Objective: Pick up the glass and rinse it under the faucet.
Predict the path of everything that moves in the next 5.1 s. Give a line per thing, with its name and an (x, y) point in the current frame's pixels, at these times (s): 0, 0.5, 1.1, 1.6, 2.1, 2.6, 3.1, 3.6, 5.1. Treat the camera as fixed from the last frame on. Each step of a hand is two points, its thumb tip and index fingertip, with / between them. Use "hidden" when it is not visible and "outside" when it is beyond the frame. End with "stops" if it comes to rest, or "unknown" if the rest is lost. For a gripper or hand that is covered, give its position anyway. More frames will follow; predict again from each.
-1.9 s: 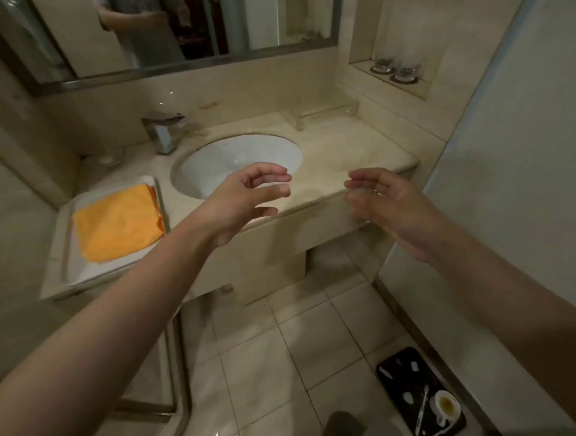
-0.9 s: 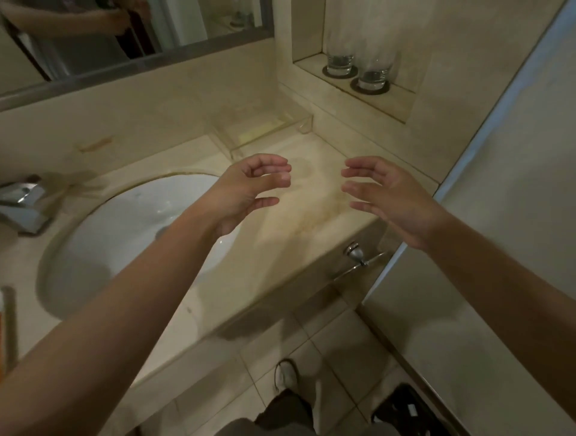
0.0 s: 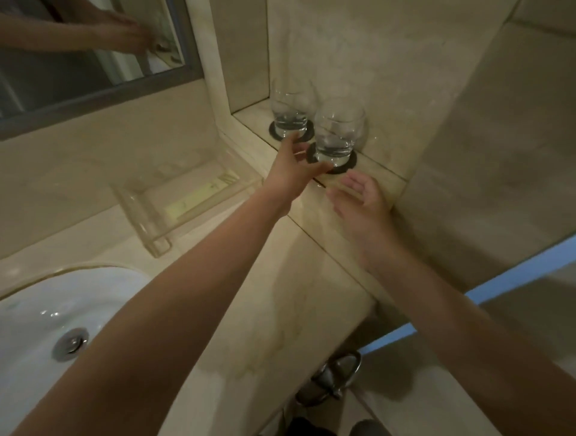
clear drinking glass: (337, 135) (339, 130) (273, 158) (124, 217) outside outside outside outside outside
left hand: (332, 166)/(303, 134) (355, 156)/(319, 121) (296, 190)/(267, 156) (161, 250)/(117, 207) outside outside outside outside outside
right hand: (324, 183)/(342, 163) (331, 181)/(351, 155) (280, 192)/(304, 163) (135, 257)/(158, 215) outside/(0, 318) outside outside outside outside

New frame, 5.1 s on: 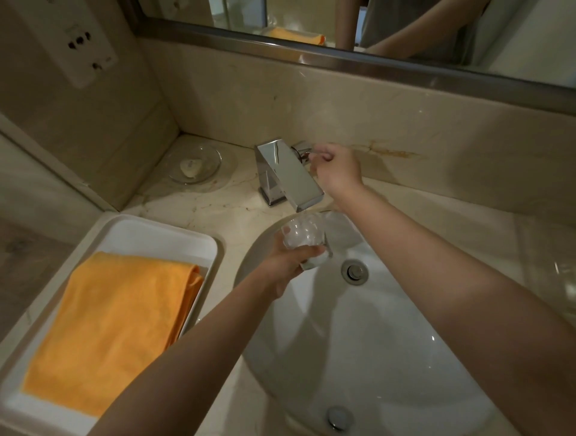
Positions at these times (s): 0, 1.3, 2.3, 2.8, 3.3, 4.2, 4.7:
left hand: (324, 248)/(297, 225) (326, 219)/(308, 216) (321, 226)/(329, 243) (336, 225)/(310, 218) (331, 225)/(312, 219) (328, 227)/(310, 228) (317, 221)/(317, 235)
right hand: (315, 154)/(311, 147) (299, 264)/(313, 224) (298, 257)/(309, 243) unknown

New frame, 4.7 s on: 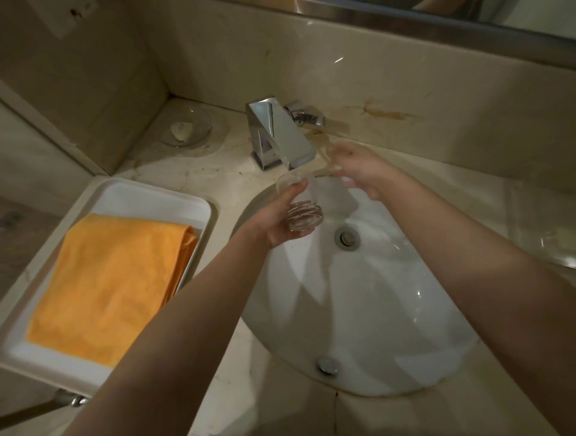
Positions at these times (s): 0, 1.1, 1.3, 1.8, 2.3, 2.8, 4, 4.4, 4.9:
left hand: (310, 182)/(310, 199) (299, 171)/(327, 202) (289, 175)/(327, 195) (330, 194)/(306, 183) (296, 175)/(314, 189) (299, 174)/(306, 184) (301, 172)/(313, 190) (303, 175)/(306, 188) (288, 178)/(319, 192)
right hand: (325, 147)/(329, 145) (315, 164)/(314, 169) (293, 190)/(318, 186) (293, 229)/(302, 199) (291, 222)/(301, 196) (319, 182)/(306, 184) (318, 176)/(303, 190) (308, 187)/(311, 177) (309, 175)/(291, 203)

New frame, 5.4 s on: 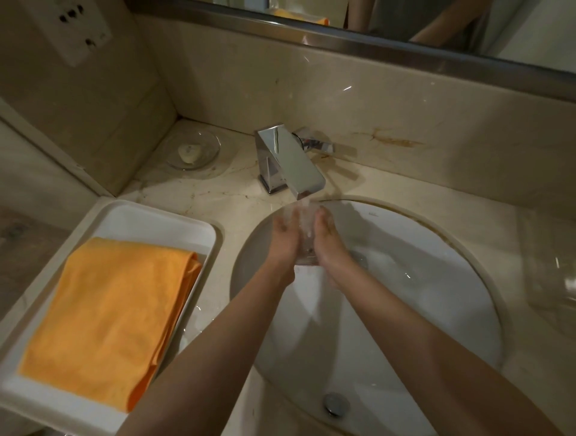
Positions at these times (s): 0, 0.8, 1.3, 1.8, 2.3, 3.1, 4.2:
clear drinking glass: (305, 234) (300, 230) (310, 238) (303, 242) (304, 229) (315, 249) (310, 225)
left hand: (299, 203)/(309, 213) (297, 194)/(310, 210) (298, 202)/(316, 213) (297, 198)/(304, 208) (292, 240)/(310, 239) (320, 232)/(325, 229) (291, 235)/(303, 226)
right hand: (320, 205)/(310, 206) (298, 218)/(307, 199) (312, 199)/(301, 219) (300, 204)/(302, 205) (306, 205)/(313, 198) (321, 237)/(314, 252) (282, 230)/(276, 221)

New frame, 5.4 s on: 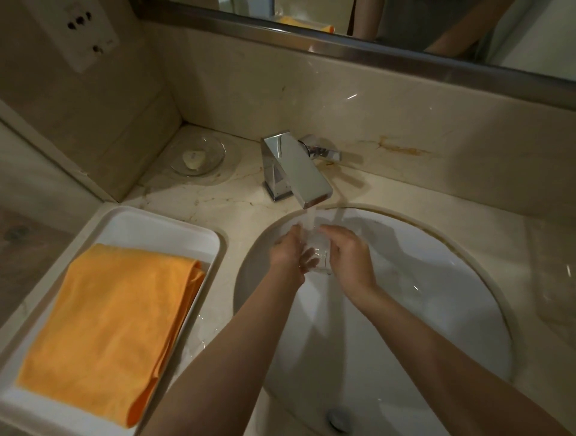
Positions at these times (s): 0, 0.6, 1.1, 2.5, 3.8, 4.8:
clear drinking glass: (315, 245) (322, 248) (320, 249) (318, 243) (301, 242) (318, 236)
left hand: (301, 224)/(309, 234) (319, 214)/(307, 214) (322, 213)/(317, 217) (304, 219)/(329, 239) (311, 219)/(318, 238) (331, 205)/(335, 232)
right hand: (335, 241)/(320, 227) (318, 224)/(310, 245) (328, 224)/(323, 228) (338, 220)/(304, 234) (300, 219)/(297, 220) (332, 206)/(313, 219)

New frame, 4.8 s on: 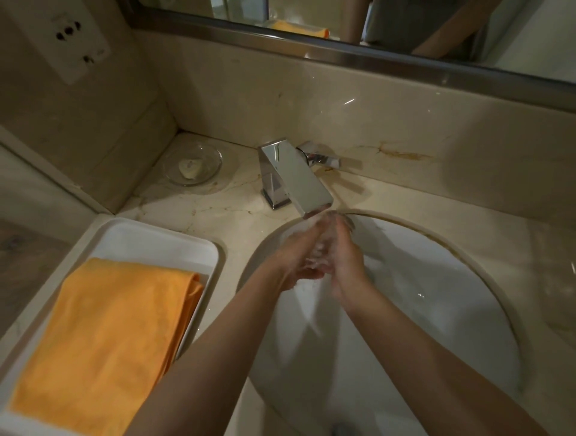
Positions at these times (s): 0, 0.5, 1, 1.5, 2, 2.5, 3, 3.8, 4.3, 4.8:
clear drinking glass: (319, 245) (322, 241) (322, 244) (317, 246) (318, 250) (314, 253) (314, 255) (315, 257) (312, 255) (317, 248)
left hand: (331, 213)/(335, 239) (321, 220)/(328, 236) (329, 229)/(314, 231) (333, 238)/(328, 232) (339, 265)/(315, 231) (333, 271)/(320, 243) (312, 228)/(331, 239) (309, 229)/(311, 238) (311, 229)/(323, 246) (311, 227)/(307, 229)
right hand: (332, 214)/(313, 227) (325, 230)/(347, 218) (339, 216)/(307, 232) (333, 218)/(306, 235) (330, 232)/(322, 228) (317, 225)/(304, 235) (314, 222)/(316, 226) (316, 226)/(308, 234) (307, 218)/(310, 221) (316, 229)/(332, 231)

